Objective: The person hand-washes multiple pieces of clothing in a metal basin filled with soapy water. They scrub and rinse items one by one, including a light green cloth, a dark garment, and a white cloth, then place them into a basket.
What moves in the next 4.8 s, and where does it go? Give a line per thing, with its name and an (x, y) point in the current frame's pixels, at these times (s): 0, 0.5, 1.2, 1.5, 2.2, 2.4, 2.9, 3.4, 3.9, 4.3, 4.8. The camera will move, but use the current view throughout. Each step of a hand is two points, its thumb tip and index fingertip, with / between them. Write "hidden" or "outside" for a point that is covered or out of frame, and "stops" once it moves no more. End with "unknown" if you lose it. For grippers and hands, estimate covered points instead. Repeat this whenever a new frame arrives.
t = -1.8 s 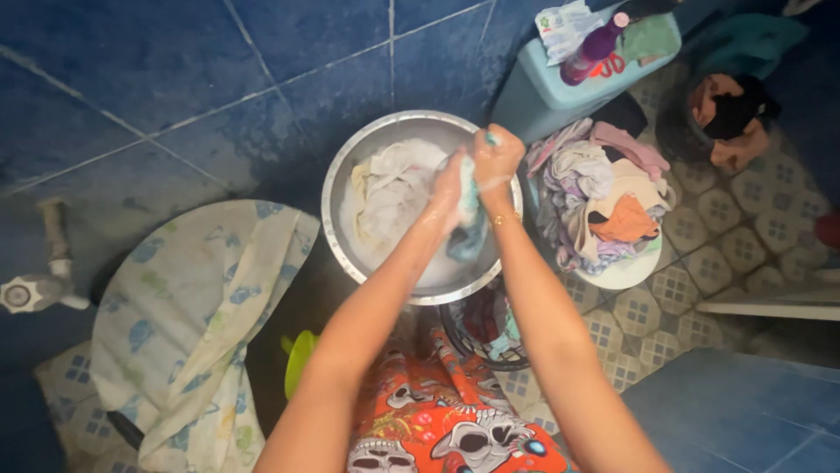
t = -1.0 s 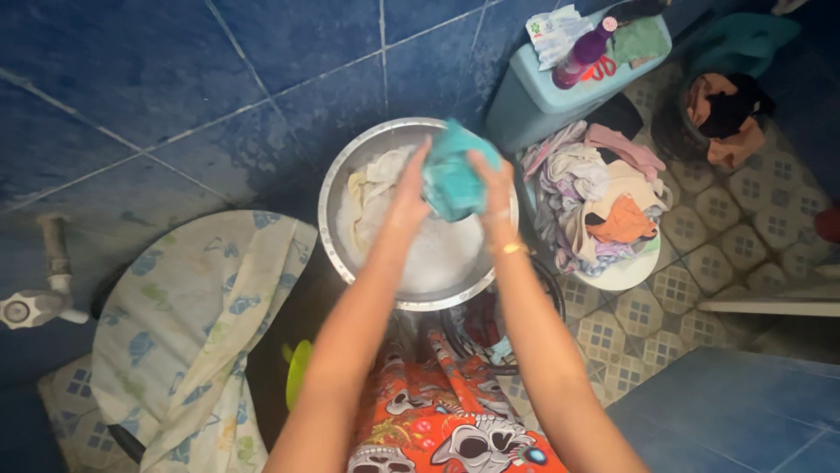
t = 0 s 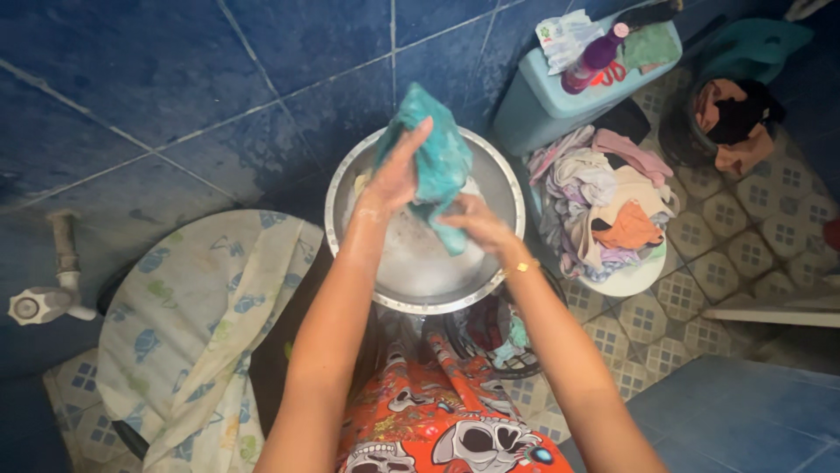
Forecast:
teal garment with dark trim: (437, 158) (462, 206) (448, 157) (422, 195) (452, 181) (485, 168) (456, 202) (448, 162) (464, 148) (452, 166) (431, 182)
left hand: (423, 120)/(438, 111) (447, 168)/(460, 164) (414, 127)/(445, 128) (436, 139)/(455, 142) (470, 130)/(469, 135) (469, 188)/(460, 178) (467, 120)/(482, 142) (411, 121)/(437, 112) (478, 140)/(483, 129) (416, 125)/(437, 123) (445, 161)/(454, 159)
right hand: (450, 208)/(445, 191) (434, 162)/(438, 166) (485, 158)/(481, 147) (460, 145)/(461, 146) (475, 150)/(470, 144) (526, 95)/(517, 92) (466, 107)/(468, 106) (473, 172)/(464, 167) (506, 168)/(501, 156) (454, 181)/(460, 172) (452, 172)/(465, 178)

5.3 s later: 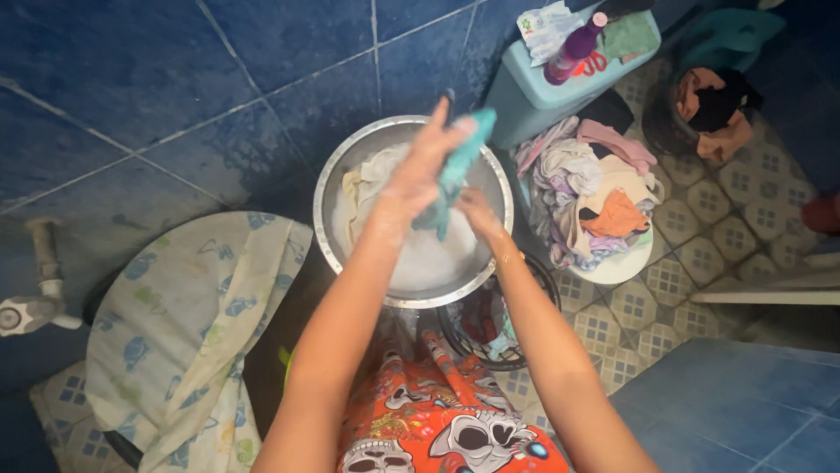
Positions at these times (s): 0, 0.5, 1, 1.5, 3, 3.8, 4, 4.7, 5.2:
teal garment with dark trim: (455, 171) (449, 193) (432, 174) (441, 228) (484, 141) (460, 157) (460, 130) (446, 180) (424, 179)
left hand: (452, 128)/(450, 100) (430, 143)/(447, 153) (419, 153)/(432, 150) (440, 160)/(455, 158) (417, 161)/(425, 160) (461, 101)/(466, 118) (454, 93)/(468, 103) (435, 151)/(443, 148) (449, 115)/(453, 132)
right hand: (465, 174)/(453, 171) (446, 134)/(457, 142) (448, 142)/(447, 132) (432, 146)/(441, 146) (533, 104)/(520, 103) (489, 144)/(478, 133) (455, 180)/(448, 178) (472, 156)/(478, 143) (438, 193)/(437, 195)

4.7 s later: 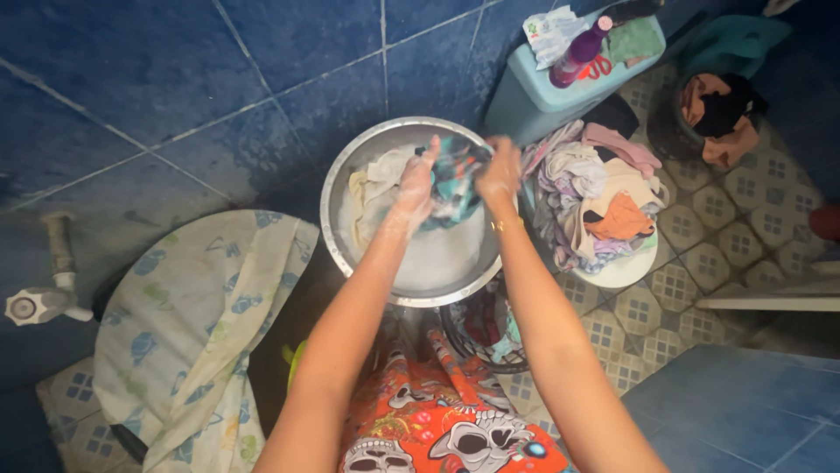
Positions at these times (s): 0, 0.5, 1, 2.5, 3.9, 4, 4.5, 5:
teal garment with dark trim: (454, 181) (432, 183) (417, 201) (441, 172) (521, 243) (514, 266) stops
white garment with pink patch: hidden hidden hidden hidden hidden hidden (429, 191) (465, 163)
left hand: (444, 151)/(451, 149) (460, 116)/(464, 133) (413, 163)/(431, 162) (421, 157)/(448, 129) (467, 169)/(459, 168) (456, 173)/(451, 173) (421, 199)/(420, 200) (421, 163)/(425, 162)
right hand: (480, 157)/(487, 144) (445, 194)/(444, 196) (427, 165)/(432, 167) (470, 153)/(453, 149) (505, 244)/(508, 220) (507, 246)/(505, 222) (440, 215)/(451, 203) (486, 141)/(487, 131)

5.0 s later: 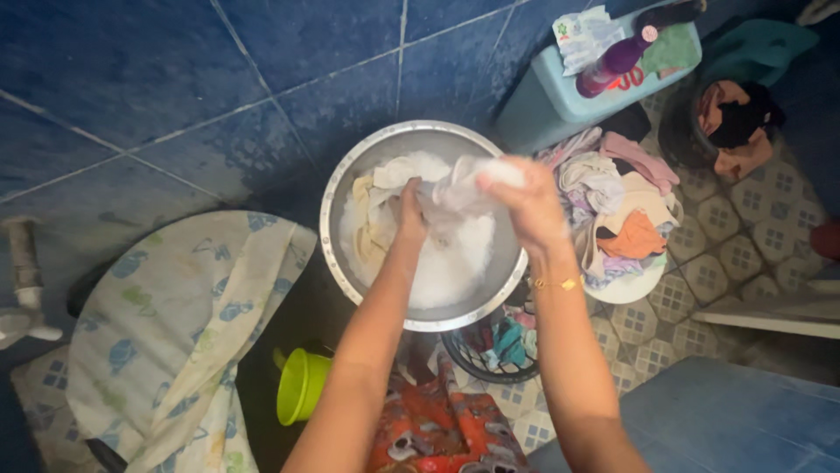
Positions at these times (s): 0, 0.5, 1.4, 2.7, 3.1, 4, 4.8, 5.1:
white garment with pink patch: (462, 187) (423, 214) (438, 161) (434, 191) (451, 197) (435, 204) (442, 186) (435, 176)
left hand: (415, 178)/(419, 174) (429, 183)/(445, 173) (421, 153)/(439, 141) (411, 155)/(427, 155) (434, 183)/(447, 180) (407, 167)/(428, 156) (466, 154)/(461, 134) (400, 133)/(421, 127)
right hand: (487, 179)/(489, 168) (423, 189)/(429, 193) (457, 204)/(462, 176) (466, 198)/(458, 178) (445, 171)/(450, 173) (433, 209)/(452, 182) (453, 199)/(474, 170) (475, 197)/(480, 181)

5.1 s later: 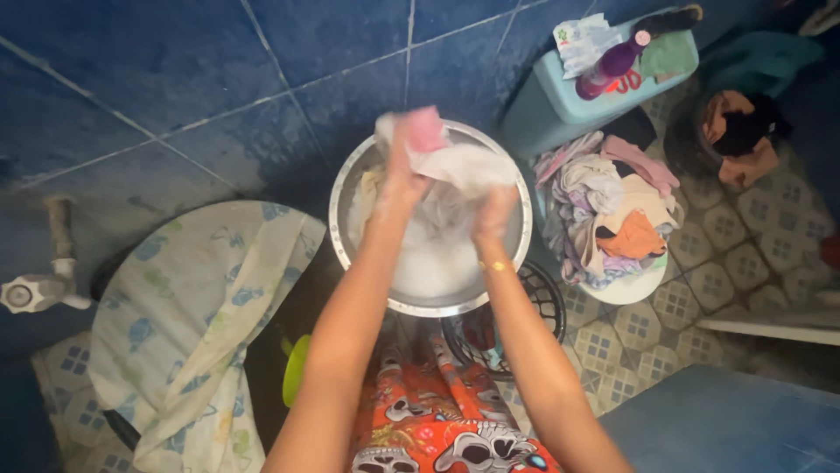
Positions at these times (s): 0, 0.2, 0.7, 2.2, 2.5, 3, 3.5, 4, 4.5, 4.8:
white garment with pink patch: (446, 164) (433, 194) (466, 184) (455, 191) (461, 194) (443, 196) (462, 198) (456, 198) (468, 198) (438, 208)
left hand: (414, 119)/(434, 115) (431, 159)/(449, 159) (447, 147)/(462, 161) (455, 151)/(479, 155) (462, 151)/(478, 160) (477, 163)/(464, 154) (436, 186)/(431, 167) (457, 169)/(472, 166) (433, 168)/(427, 167) (412, 146)/(416, 183)
right hand: (483, 187)/(488, 174) (440, 186)/(452, 173) (476, 180)/(475, 168) (467, 167)/(479, 160) (474, 178)/(476, 176) (472, 201)/(473, 196) (488, 159)/(481, 152) (461, 164)/(467, 177) (519, 153)/(522, 175) (405, 253)/(419, 255)

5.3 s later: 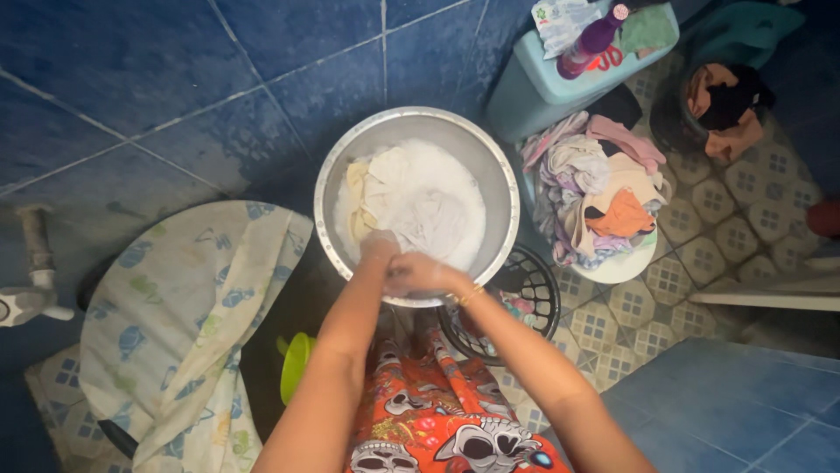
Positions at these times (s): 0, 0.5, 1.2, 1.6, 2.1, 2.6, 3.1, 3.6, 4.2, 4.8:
white garment with pink patch: (427, 226) (411, 233) (445, 189) (465, 155) (483, 115) (432, 163) (460, 159) (444, 165) (470, 143) (436, 167)
left hand: (413, 251)/(391, 253) (430, 199)/(429, 193) (438, 152)/(456, 149) (468, 113)/(476, 113) (424, 154)/(442, 156) (442, 145)/(463, 141) (476, 131)/(482, 112) (430, 142)/(451, 138) (481, 103)/(493, 112) (439, 139)/(443, 143)
right hand: (396, 280)/(392, 273) (431, 227)/(432, 202) (445, 137)/(454, 126) (486, 128)/(481, 118) (499, 85)/(497, 70) (429, 114)/(442, 113) (471, 155)/(465, 152) (439, 142)/(449, 127) (460, 190)/(480, 164) (446, 175)/(460, 147)

